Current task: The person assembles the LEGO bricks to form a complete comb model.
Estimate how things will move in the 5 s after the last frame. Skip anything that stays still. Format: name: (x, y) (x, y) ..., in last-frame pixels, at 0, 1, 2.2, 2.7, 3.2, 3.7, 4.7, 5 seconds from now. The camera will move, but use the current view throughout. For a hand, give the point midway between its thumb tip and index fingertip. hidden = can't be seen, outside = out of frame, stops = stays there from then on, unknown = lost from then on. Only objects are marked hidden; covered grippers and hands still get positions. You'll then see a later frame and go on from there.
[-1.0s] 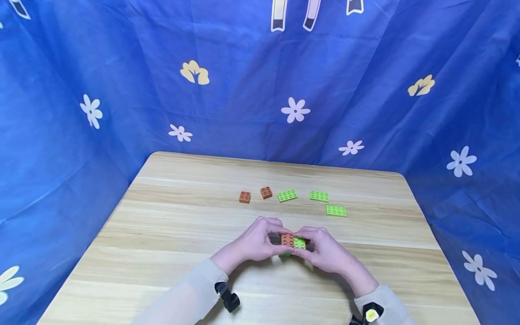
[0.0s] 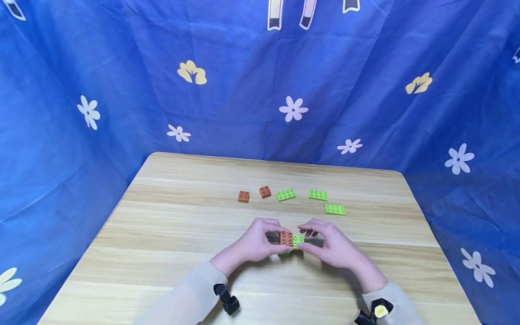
lime green 2x4 LEGO plate: (335, 209) (335, 209) (335, 209) (337, 205) (332, 208) (324, 209) (308, 219) (301, 224)
right hand: (285, 238) (314, 208) (321, 209) (323, 205) (318, 209) (311, 209) (292, 220) (286, 226)

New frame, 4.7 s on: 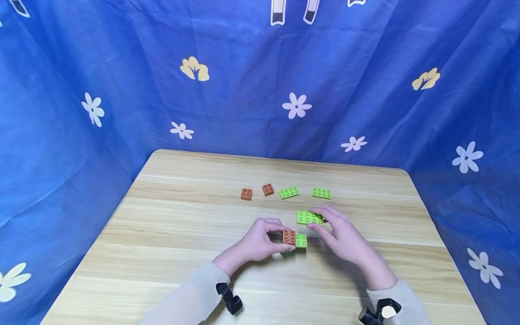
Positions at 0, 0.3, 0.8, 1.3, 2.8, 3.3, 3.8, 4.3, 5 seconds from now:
lime green 2x4 LEGO plate: (310, 218) (303, 223) (298, 232) stops
right hand: (295, 218) (288, 224) (281, 234) (280, 238) stops

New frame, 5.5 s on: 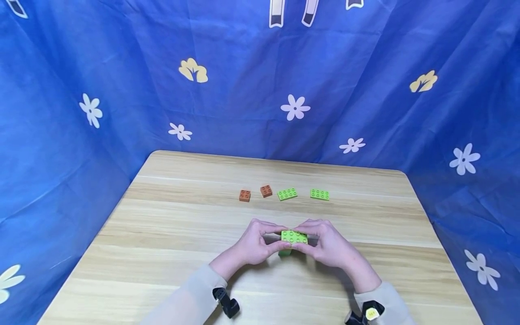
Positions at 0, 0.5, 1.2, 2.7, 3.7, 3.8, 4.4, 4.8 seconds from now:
brown 2x2 LEGO brick: (245, 195) (245, 195) (245, 195) (244, 196) (244, 196) (244, 196) (258, 203) (266, 209)
left hand: (279, 239) (279, 240) (264, 225) (235, 193) (235, 197) (236, 197) (249, 206) (258, 212)

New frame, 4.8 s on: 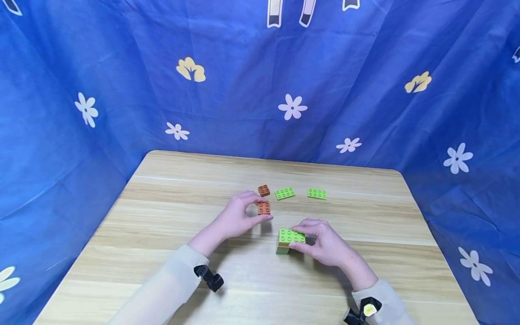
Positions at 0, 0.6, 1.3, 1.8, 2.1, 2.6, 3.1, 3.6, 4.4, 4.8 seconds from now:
brown 2x2 LEGO brick: (264, 209) (282, 225) (286, 232) stops
left hand: (256, 211) (274, 231) (280, 237) stops
right hand: (276, 240) (275, 240) (275, 240) (275, 239) (275, 240) (276, 238) (276, 239) (276, 238) (291, 221) (296, 208)

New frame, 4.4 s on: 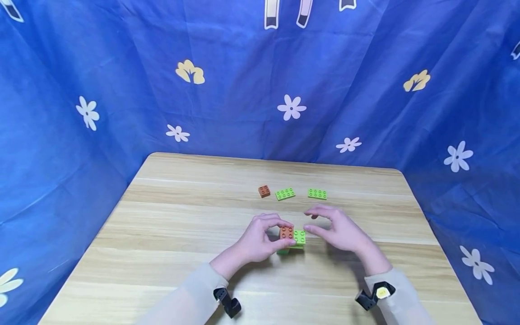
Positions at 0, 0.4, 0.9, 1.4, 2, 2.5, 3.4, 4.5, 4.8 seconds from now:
lime green 2x4 LEGO plate: (318, 193) (318, 193) (318, 193) (317, 193) (316, 194) (320, 192) (308, 196) (294, 217) (292, 221)
right hand: (291, 222) (297, 208) (300, 198) (304, 193) (304, 193) (307, 192) (295, 198) (282, 222) (280, 227)

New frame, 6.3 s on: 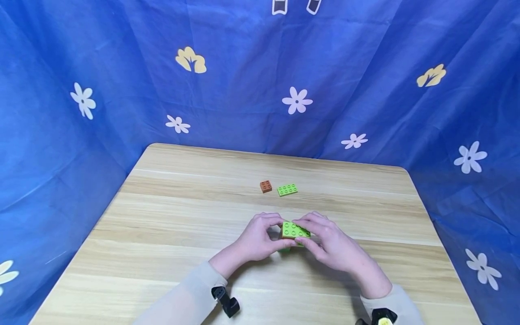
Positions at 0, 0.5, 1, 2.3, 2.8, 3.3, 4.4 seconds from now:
left hand: (282, 238) (282, 232) (281, 233) (281, 233) (281, 233) (281, 233) (268, 217)

